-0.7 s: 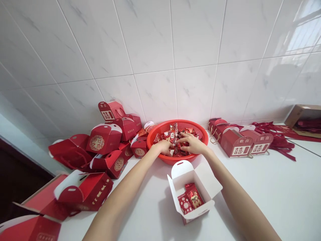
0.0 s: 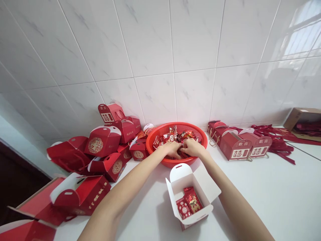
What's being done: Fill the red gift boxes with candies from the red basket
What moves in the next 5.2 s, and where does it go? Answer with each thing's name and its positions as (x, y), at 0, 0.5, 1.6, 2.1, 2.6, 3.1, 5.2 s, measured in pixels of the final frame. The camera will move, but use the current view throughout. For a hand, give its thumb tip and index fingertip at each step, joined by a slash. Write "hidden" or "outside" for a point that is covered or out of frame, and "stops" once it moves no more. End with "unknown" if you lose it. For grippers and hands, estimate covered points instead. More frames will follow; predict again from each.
red gift box with white lining and square emblem: (192, 201) (192, 201) (192, 201) (190, 200) (191, 208) (201, 206) (254, 164)
left hand: (180, 160)/(181, 153) (179, 154)/(179, 156) (178, 199)/(181, 176) (182, 193)/(184, 164) (192, 191)/(180, 199) (201, 211)/(199, 198) unknown
right hand: (183, 149)/(184, 152) (188, 150)/(184, 150) (188, 136)/(188, 138) (207, 197)/(197, 183) (199, 191)/(198, 189) (198, 222)/(200, 186) (196, 211)/(189, 191)

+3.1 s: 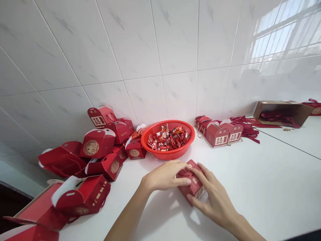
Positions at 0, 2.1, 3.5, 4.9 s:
red gift box with white lining and square emblem: (193, 183) (228, 145) stops
red gift box with white lining and square emblem: (33, 234) hidden (191, 184) (178, 177)
right hand: (191, 194)/(191, 167) (189, 189)/(182, 174) (201, 169)/(194, 167) (196, 165)/(193, 159)

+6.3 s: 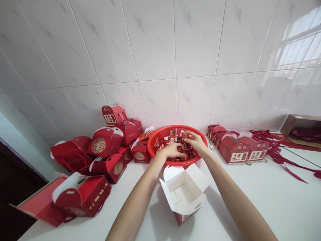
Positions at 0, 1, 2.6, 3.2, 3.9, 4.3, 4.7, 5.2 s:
red and gold candy packet: hidden hidden hidden hidden hidden (186, 137) (185, 139) (192, 130)
left hand: (185, 155)/(184, 152) (181, 150)/(183, 141) (180, 141)/(184, 139) (178, 164)/(184, 160) (181, 136)/(181, 138) (181, 135)/(177, 133) (182, 137)/(183, 136) (181, 163)/(186, 162)
right hand: (185, 139)/(184, 132) (186, 138)/(186, 138) (188, 132)/(191, 133) (182, 137)/(185, 131) (182, 138)/(181, 139) (185, 135)/(189, 135) (182, 138)/(186, 136) (190, 131)/(192, 132)

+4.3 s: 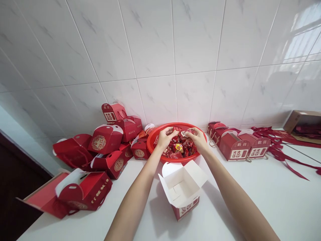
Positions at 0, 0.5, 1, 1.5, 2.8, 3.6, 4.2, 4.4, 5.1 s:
red and gold candy packet: (185, 134) (183, 136) (191, 127) (189, 130) (191, 128) (189, 130) stops
small red wrapped candy: hidden hidden hidden hidden hidden hidden hidden (181, 146) (176, 166)
left hand: (179, 132)/(176, 130) (181, 134)/(182, 133) (180, 160)/(185, 159) (178, 159)/(182, 159) (185, 148)/(188, 148) (179, 158)/(186, 152) (177, 156)/(179, 154) (179, 153)/(181, 148) (180, 155)/(178, 155)
right hand: (184, 133)/(187, 132) (181, 135)/(184, 133) (189, 128)/(191, 129) (188, 129)/(190, 129) (189, 128)/(192, 129) (189, 129)/(191, 129) stops

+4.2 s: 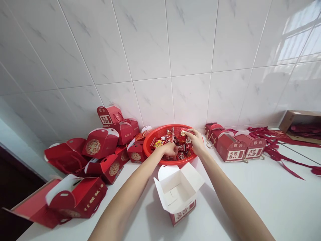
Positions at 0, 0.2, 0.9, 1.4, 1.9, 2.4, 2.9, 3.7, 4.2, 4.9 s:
red gift box with white lining and square emblem: (179, 196) (179, 196) (179, 196) (181, 198) (179, 199) (179, 200) (179, 201) (182, 205) (186, 208) (239, 163)
red and gold candy packet: (184, 133) (184, 133) (183, 132) (176, 174) (172, 205) (172, 205) hidden hidden hidden hidden
small red wrapped candy: hidden (178, 148) (171, 170) (172, 199) hidden hidden hidden hidden hidden hidden
left hand: (174, 159)/(176, 157) (176, 156)/(178, 150) (176, 159)/(174, 159) (162, 188)/(163, 178) (159, 196)/(163, 176) (161, 209)/(165, 178) (167, 195)/(166, 175) (176, 189)/(167, 198) (192, 198)/(185, 209) (167, 177)/(173, 164)
right hand: (184, 132)/(187, 131) (185, 131)/(187, 131) (182, 132)/(185, 132) (176, 168)/(176, 169) (170, 178)/(165, 177) (190, 176)/(187, 164) (185, 219)/(178, 181) (184, 191)/(185, 174) (184, 201)/(182, 184) (232, 155)/(240, 152)

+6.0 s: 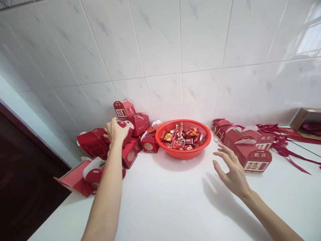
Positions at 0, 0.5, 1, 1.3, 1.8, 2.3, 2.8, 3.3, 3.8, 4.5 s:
red gift box with round gold emblem: (122, 132) (143, 132) (189, 174) (188, 174) (186, 175) (189, 174) (189, 176) (192, 174) (189, 178) (188, 177)
left hand: (146, 121)/(142, 122) (135, 118)/(138, 110) (189, 157)/(200, 145) (185, 155)/(196, 155) (191, 156)/(188, 166) (188, 157)/(179, 163) (186, 165)/(178, 167) (186, 166)/(172, 166) (192, 164)/(177, 169) (178, 189)/(180, 166)
right hand: (215, 161)/(213, 154) (206, 166)/(204, 157) (210, 169)/(204, 155) (205, 180)/(198, 178) (196, 189)/(187, 180) (206, 170)/(196, 161) (206, 166)/(198, 160) (206, 167)/(200, 158) (204, 167)/(198, 162) (206, 161)/(200, 166)

